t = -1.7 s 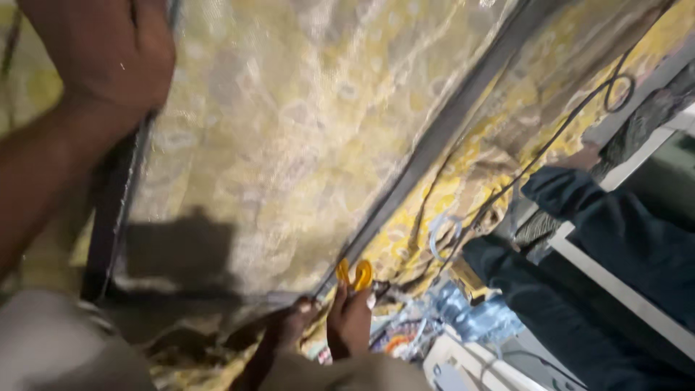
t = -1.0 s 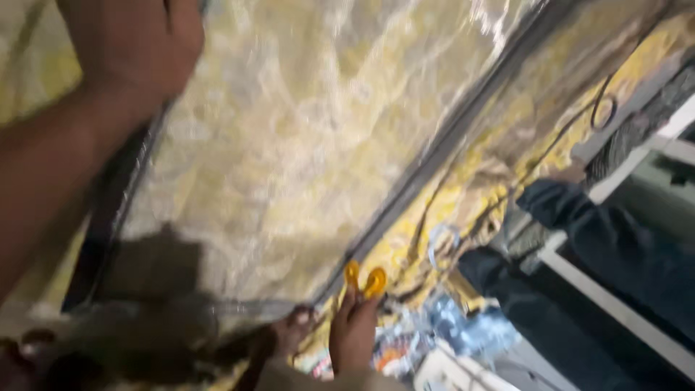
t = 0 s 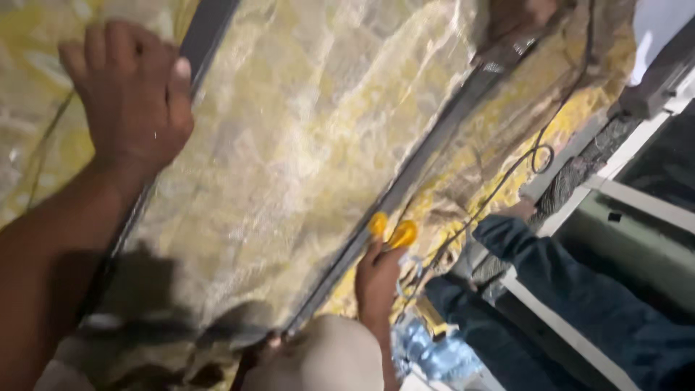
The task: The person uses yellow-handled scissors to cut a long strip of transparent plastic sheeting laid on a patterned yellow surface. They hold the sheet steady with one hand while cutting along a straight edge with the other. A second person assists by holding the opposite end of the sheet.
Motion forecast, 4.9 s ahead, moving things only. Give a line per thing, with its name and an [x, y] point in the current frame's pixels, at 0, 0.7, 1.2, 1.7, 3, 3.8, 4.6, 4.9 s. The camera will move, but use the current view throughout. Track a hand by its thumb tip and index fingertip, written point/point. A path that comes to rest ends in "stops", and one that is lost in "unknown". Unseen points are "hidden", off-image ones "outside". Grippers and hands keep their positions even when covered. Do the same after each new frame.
yellow scissor-like hand tool: [388, 241] [343, 298] [365, 267] [336, 329] [366, 263] [365, 266] [380, 251] [395, 207]
right hand: [376, 239]/[381, 242] [329, 292]/[337, 299] [351, 276]/[357, 271] [323, 333]/[336, 331] [356, 271]/[365, 277] [343, 278]/[357, 275] [374, 251]/[396, 249] [389, 214]/[397, 216]

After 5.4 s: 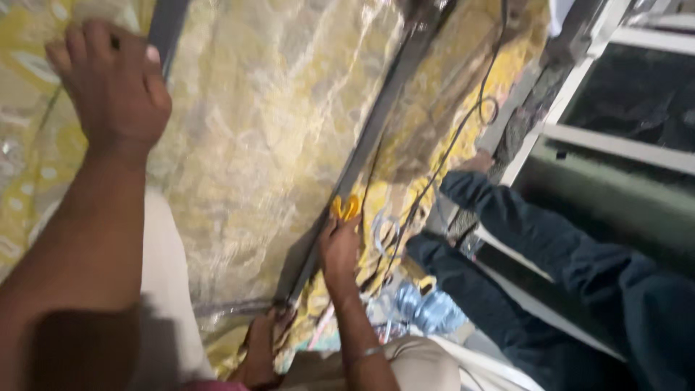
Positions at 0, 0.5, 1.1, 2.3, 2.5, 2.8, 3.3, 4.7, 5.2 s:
yellow scissor-like hand tool: [344, 217] [364, 168] [371, 173] [380, 148] [383, 146] [387, 137] [385, 142] [387, 137] [390, 120]
left hand: [138, 67]/[140, 62] [142, 79]/[140, 57] [147, 64]/[144, 54] [155, 59]/[143, 56] [153, 56]/[142, 53] [153, 51]/[146, 56] [150, 48]/[146, 58] outside outside
right hand: [334, 218]/[351, 216] [343, 195]/[351, 197] [352, 178]/[364, 179] [368, 158]/[376, 163] [374, 144]/[386, 147] [378, 138]/[392, 142] [377, 155]/[390, 151] [370, 128]/[375, 142] [376, 110]/[379, 119]

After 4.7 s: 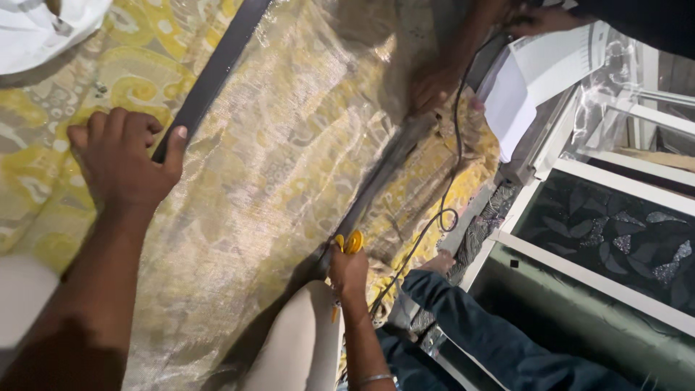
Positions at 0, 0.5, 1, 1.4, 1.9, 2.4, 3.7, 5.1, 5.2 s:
yellow scissor-like hand tool: [349, 251] [353, 236] [357, 233] [361, 225] [344, 264] [346, 266] [344, 232] [341, 270] [338, 263]
right hand: [334, 243]/[337, 254] [341, 227]/[344, 233] [345, 223]/[350, 226] [347, 218]/[352, 227] [333, 261]/[334, 272] [331, 260]/[335, 270] [330, 232]/[334, 243] [335, 278]/[339, 284] [334, 275]/[337, 281]

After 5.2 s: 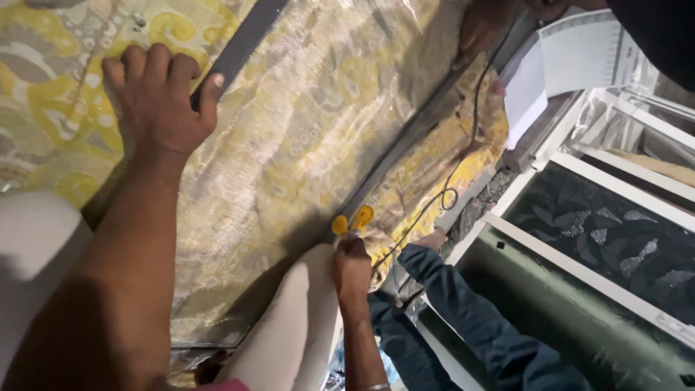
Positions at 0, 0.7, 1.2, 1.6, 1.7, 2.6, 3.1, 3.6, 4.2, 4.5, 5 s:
yellow scissor-like hand tool: [352, 229] [354, 233] [357, 219] [357, 220] [358, 219] [353, 232] [370, 208] [386, 183] [377, 197] [380, 199] [413, 142]
left hand: [207, 89]/[191, 88] [207, 92]/[191, 90] [202, 92]/[189, 89] [207, 92]/[189, 89] [208, 88]/[189, 85] [209, 90]/[191, 88] [209, 95]/[191, 92] [215, 81]/[191, 87] [217, 83]/[193, 85] [218, 84]/[195, 85] [220, 96]/[197, 90]
right hand: [348, 240]/[349, 245] [347, 237]/[346, 242] [342, 231]/[346, 234] [352, 224]/[347, 230] [351, 213]/[347, 223] [337, 220]/[344, 232] [364, 202]/[367, 204] [374, 180]/[374, 191] [364, 188]/[368, 200] [367, 187]/[375, 198] [395, 149]/[407, 159]

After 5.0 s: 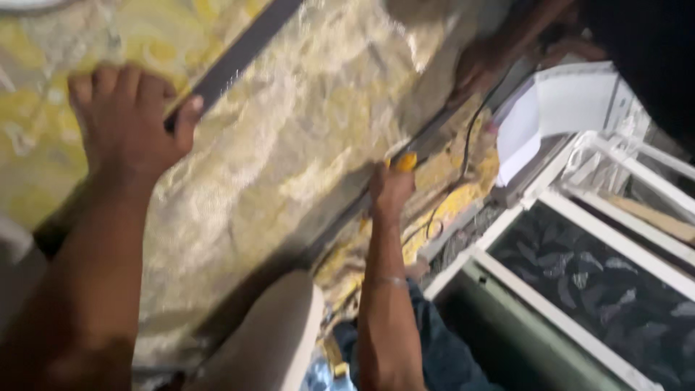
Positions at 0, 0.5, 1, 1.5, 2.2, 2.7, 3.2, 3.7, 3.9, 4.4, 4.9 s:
yellow scissor-like hand tool: [397, 172] [388, 226] [377, 207] [388, 197] [409, 178] [378, 211] [377, 214] [374, 208] [371, 211] [373, 210] [391, 185]
left hand: [192, 121]/[167, 114] [183, 115]/[163, 116] [191, 104]/[167, 108] [191, 101]/[164, 107] [190, 116]/[168, 115] [193, 104]/[166, 110] [193, 107]/[166, 111] [189, 106]/[163, 110] [191, 104]/[166, 111] stops
right hand: [379, 178]/[391, 188] [382, 212]/[378, 223] [366, 199]/[367, 207] [371, 186]/[372, 198] [388, 174]/[383, 194] [371, 206]/[372, 216] [368, 207]/[368, 216] [362, 202]/[352, 219] [359, 202]/[355, 215] [362, 200]/[357, 215] [375, 177]/[377, 190]

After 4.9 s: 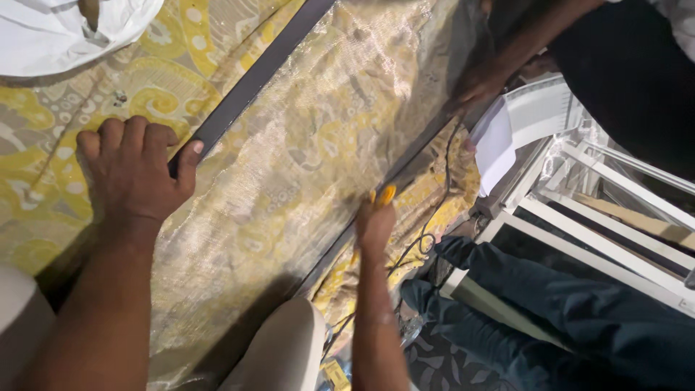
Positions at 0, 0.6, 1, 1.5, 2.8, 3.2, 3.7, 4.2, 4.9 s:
yellow scissor-like hand tool: [380, 204] [365, 237] [373, 222] [372, 216] [364, 235] [385, 216] [372, 234] [381, 207] [396, 193]
right hand: [364, 197]/[367, 210] [359, 223]/[354, 243] [361, 217]/[358, 237] [360, 209]/[361, 227] [354, 220]/[353, 232] [370, 206]/[374, 212] [355, 221]/[360, 237] [368, 201]/[373, 208] [386, 171]/[396, 165]

